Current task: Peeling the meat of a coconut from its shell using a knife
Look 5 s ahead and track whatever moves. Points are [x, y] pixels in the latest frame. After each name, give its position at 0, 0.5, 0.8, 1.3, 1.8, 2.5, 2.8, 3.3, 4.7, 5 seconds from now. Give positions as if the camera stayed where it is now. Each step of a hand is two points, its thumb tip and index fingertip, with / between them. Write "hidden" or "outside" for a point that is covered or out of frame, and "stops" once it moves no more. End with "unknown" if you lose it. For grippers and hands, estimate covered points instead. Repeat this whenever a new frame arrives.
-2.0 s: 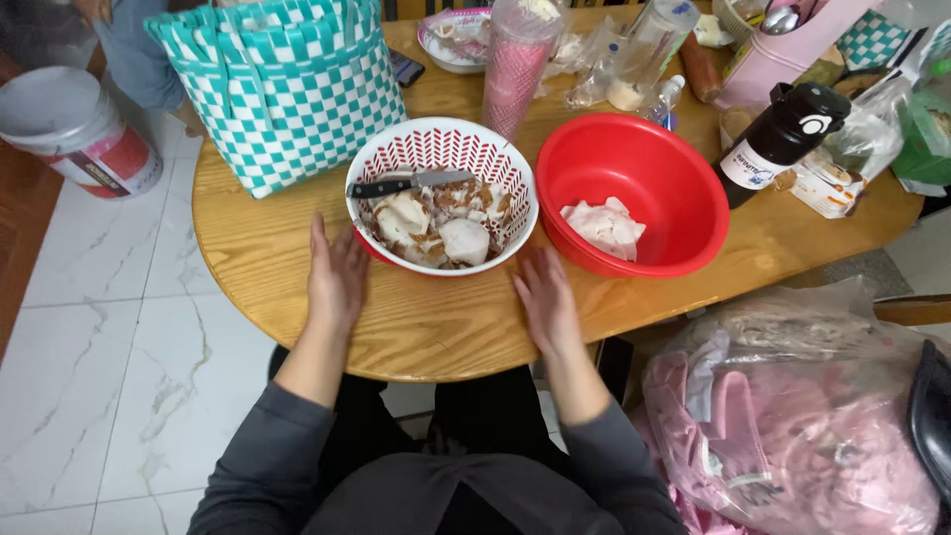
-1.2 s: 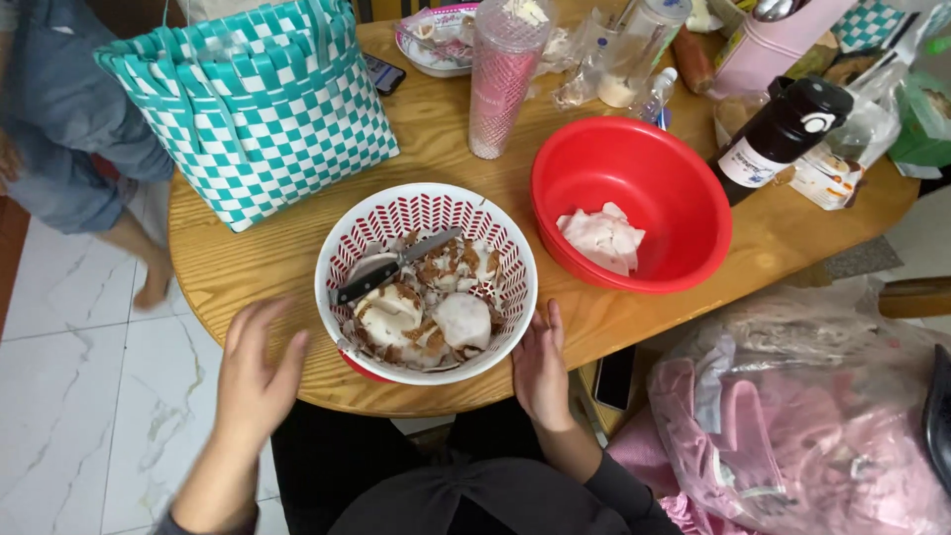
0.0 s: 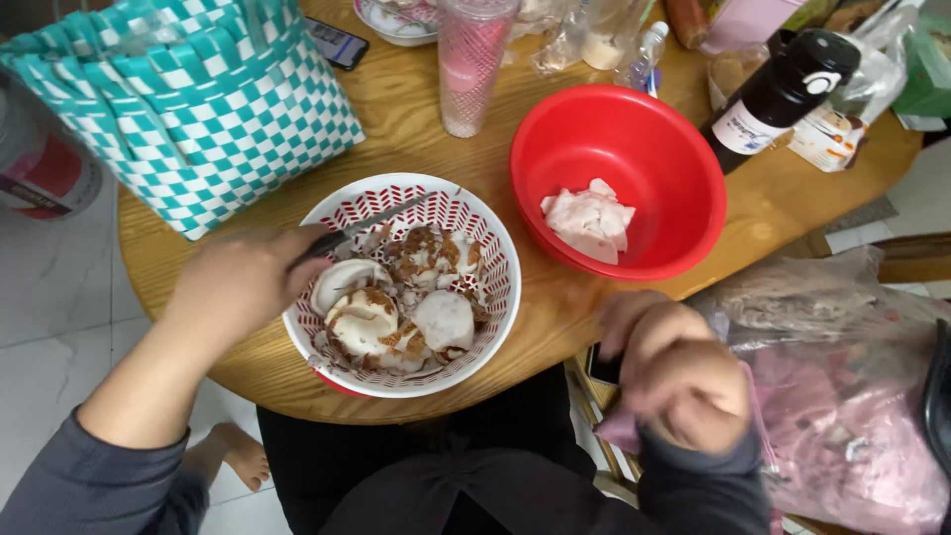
black-handled knife: [351, 230] [368, 217] [366, 251] [187, 316] [156, 359] [186, 298] [272, 267] [262, 294] [306, 304] [314, 297]
white piece of coconut meat: [443, 320] [443, 320] [443, 320] [443, 320] [443, 320] [443, 320] [443, 320] [426, 300] [427, 253] [454, 234]
left hand: [327, 267]/[325, 227] [343, 240]/[353, 205] [344, 264]/[358, 242] [186, 307]/[212, 300] [151, 344]/[154, 369] [187, 287]/[187, 298] [232, 299]/[257, 281] [243, 338]/[257, 311] [262, 342]/[274, 314] [261, 339]/[272, 313]
right hand: [673, 402]/[635, 405] [704, 467]/[639, 486] [687, 444]/[638, 468] [490, 380]/[478, 363] [466, 376]/[468, 356] [463, 370]/[467, 349] [448, 358]/[453, 340] [431, 302]/[468, 285] [425, 248]/[439, 241] [479, 220]/[454, 212]

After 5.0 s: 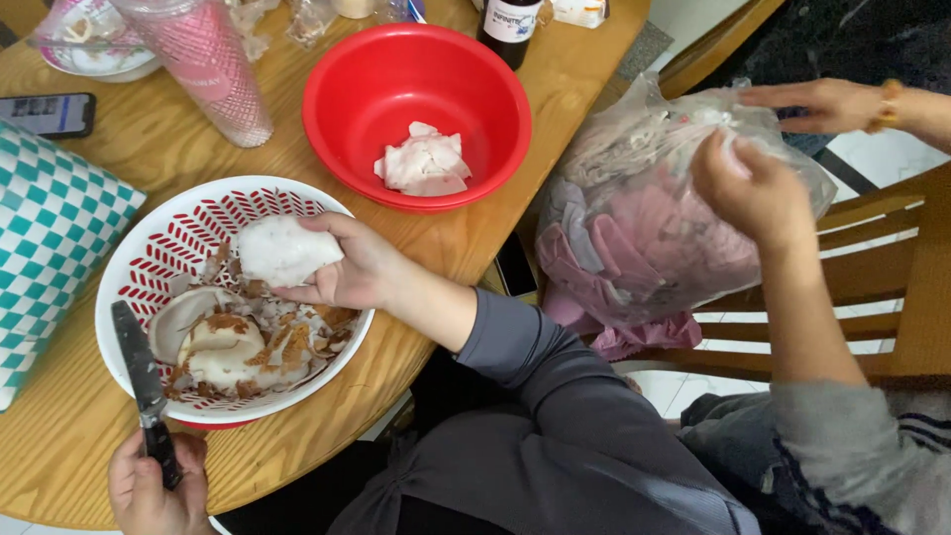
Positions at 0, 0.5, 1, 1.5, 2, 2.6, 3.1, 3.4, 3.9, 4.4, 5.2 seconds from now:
black-handled knife: [149, 398] [139, 402] [84, 443] [151, 259] [154, 263] [150, 266] [154, 272] [147, 270] [154, 261] [171, 248] [158, 245]
white piece of coconut meat: [287, 250] [280, 241] [240, 234] [234, 206] [230, 213] [220, 224] [216, 236] [222, 233] [234, 242] [234, 232] [237, 231]
left hand: [145, 469]/[143, 435] [135, 478]/[142, 438] [116, 486]/[110, 455] [128, 301]/[118, 277] [132, 300]/[125, 277] [132, 299]/[119, 275] [131, 303]/[124, 283] [125, 303]/[115, 285] [128, 285]/[122, 263] [153, 273]/[142, 257] [141, 269]/[127, 248]
right hand: [301, 224]/[274, 229] [305, 242]/[277, 230] [273, 221]/[235, 217] [251, 218]/[223, 183] [249, 225]/[223, 186] [239, 237]/[212, 199] [239, 254]/[213, 216] [246, 247]/[217, 213] [252, 252]/[228, 213] [234, 243]/[219, 204] [243, 236]/[229, 203]

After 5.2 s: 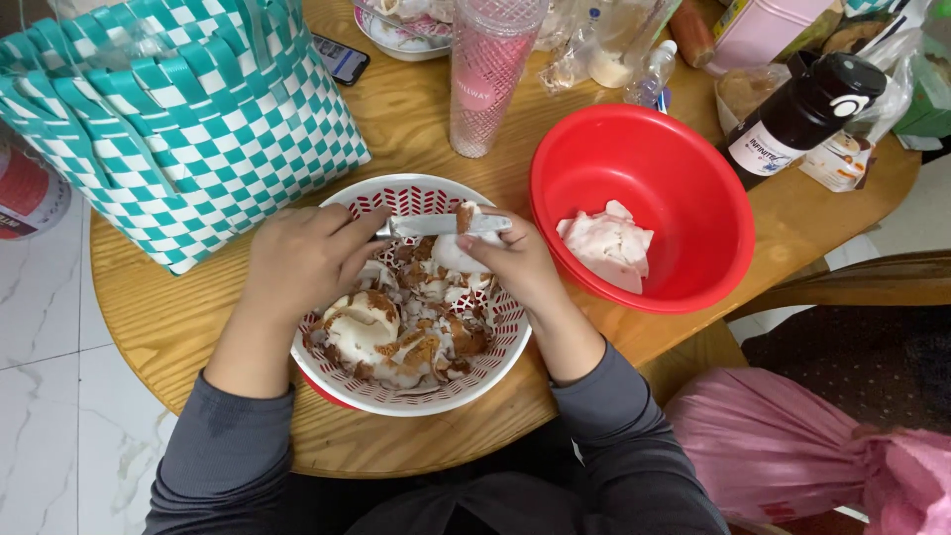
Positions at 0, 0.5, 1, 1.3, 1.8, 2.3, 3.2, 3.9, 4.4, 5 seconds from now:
white piece of coconut meat: [464, 242] [463, 245] [460, 252] [453, 260] [465, 246] [459, 255] [457, 254] [458, 251] [456, 250] [465, 239]
right hand: [461, 246]/[465, 212] [457, 243]/[461, 202] [450, 248]/[450, 207] [444, 264]/[438, 242] [466, 236]/[466, 199] [449, 251]/[451, 210] [446, 253]/[443, 228] [451, 241]/[453, 229] [461, 233]/[456, 220] [489, 213]/[478, 205]

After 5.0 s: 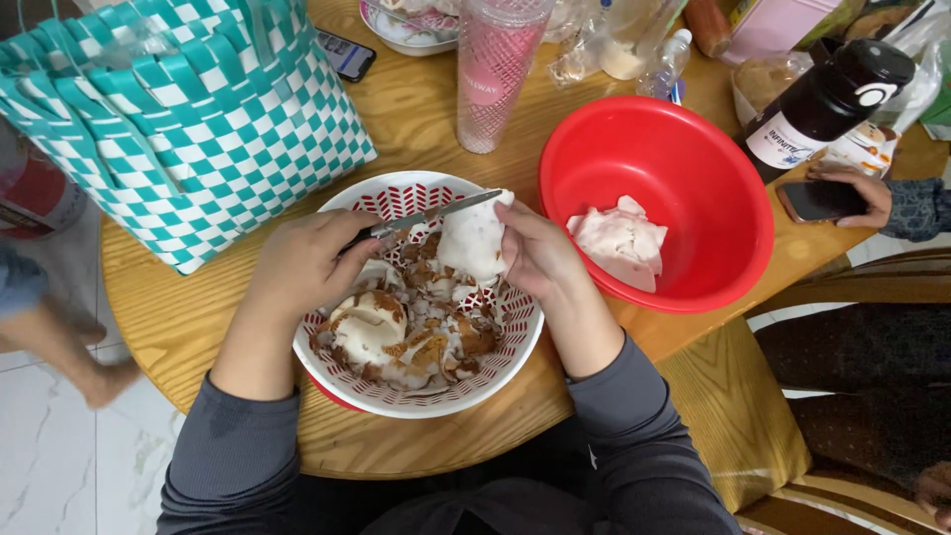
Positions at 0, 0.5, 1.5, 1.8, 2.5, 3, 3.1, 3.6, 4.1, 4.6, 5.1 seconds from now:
black-handled knife: [401, 223] [406, 230] [395, 210] [403, 225] [404, 221] [404, 219] [404, 217] [402, 223] [399, 222] [393, 228] [380, 218]
right hand: [501, 211]/[489, 203] [495, 219]/[477, 201] [484, 243]/[484, 190] [490, 235]/[488, 173] [480, 239]/[486, 170] [479, 240]/[488, 170] [478, 239]/[486, 170] [476, 240]/[505, 161] [488, 238]/[512, 163] [479, 238]/[495, 165] [483, 223]/[470, 196]

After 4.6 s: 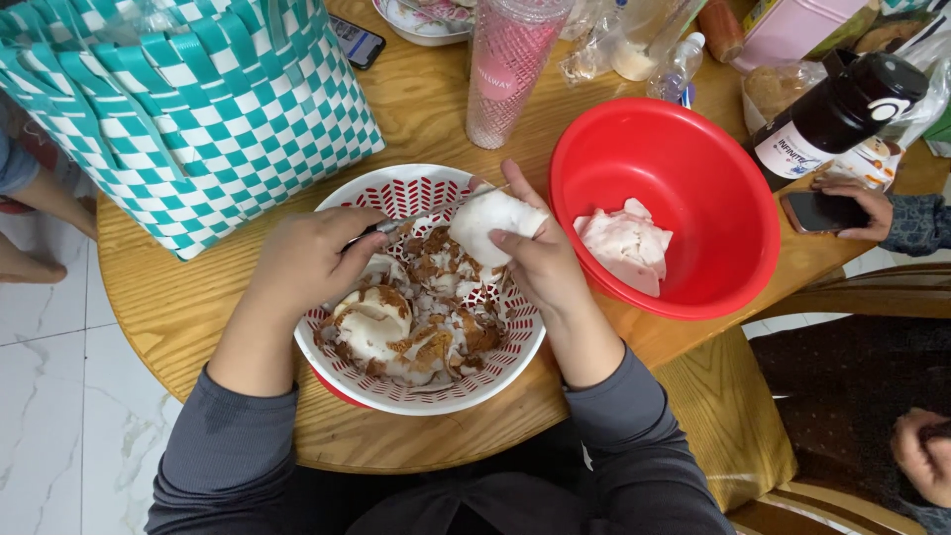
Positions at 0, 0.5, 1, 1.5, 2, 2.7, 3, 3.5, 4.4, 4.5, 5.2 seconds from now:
black-handled knife: [404, 221] [391, 211] [410, 214] [417, 228] [419, 226] [418, 226] [423, 233] [419, 226] [410, 215] stops
white piece of coconut meat: [493, 226] [492, 229] [497, 233] [512, 214] [496, 227] [496, 227] [486, 237] [493, 231] [503, 221] [505, 220] [516, 214]
left hand: [380, 235]/[384, 215] [377, 224]/[375, 205] [388, 233]/[386, 211] [395, 242]/[394, 222] [396, 239]/[395, 220] [396, 240]/[392, 220] [400, 244]/[398, 224] [396, 239]/[394, 217] [389, 233]/[389, 209] stops
right hand: [490, 236]/[510, 161] [495, 220]/[482, 192] [505, 212]/[490, 201] [527, 199]/[501, 177] [503, 221]/[484, 201] [499, 221]/[483, 200] [486, 232]/[470, 211] [500, 229]/[481, 206] [516, 210]/[492, 185] [516, 213]/[495, 180] [532, 212]/[512, 177]

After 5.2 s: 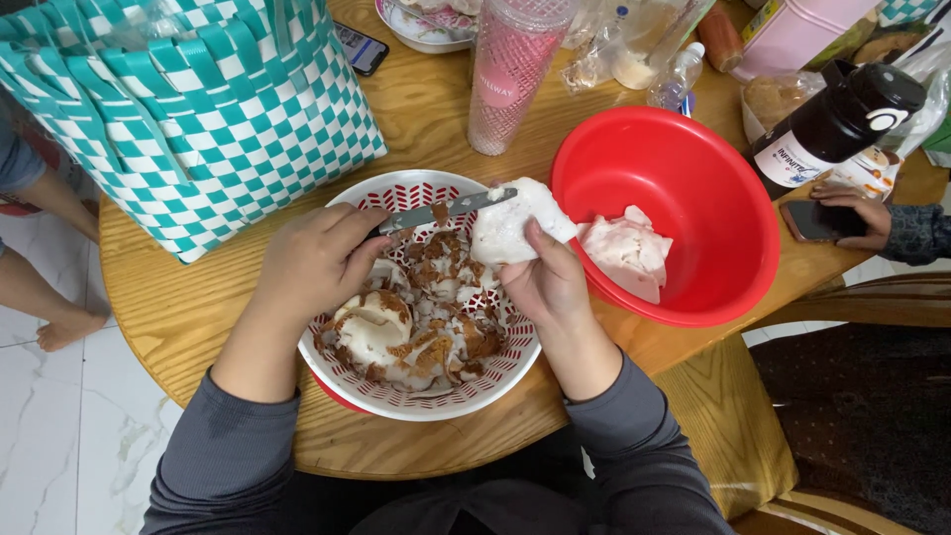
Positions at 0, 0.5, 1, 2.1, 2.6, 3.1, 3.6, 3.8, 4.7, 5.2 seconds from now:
black-handled knife: [410, 218] [414, 224] [419, 227] [421, 231] [429, 235] [426, 238] [426, 223] [419, 221] [397, 218] [360, 184]
white piece of coconut meat: [519, 221] [503, 230] [487, 243] [493, 240] [492, 239] [489, 238] [489, 246] [484, 245] [472, 294] [462, 265]
left hand: [388, 238]/[386, 216] [392, 242]/[390, 221] [396, 246]/[394, 224] [396, 251]/[396, 228] [405, 262]/[409, 239] [410, 268]/[408, 244] [402, 254]/[396, 231] [401, 247]/[396, 228] [370, 242]/[385, 248] [345, 215]/[362, 219]
right hand: [534, 220]/[515, 185] [506, 228]/[493, 189] [486, 243]/[472, 211] [501, 239]/[479, 197] [501, 235]/[482, 189] [497, 242]/[477, 207] [500, 238]/[475, 203] [487, 238]/[473, 216] [493, 305]/[475, 297] [466, 259]/[456, 251]

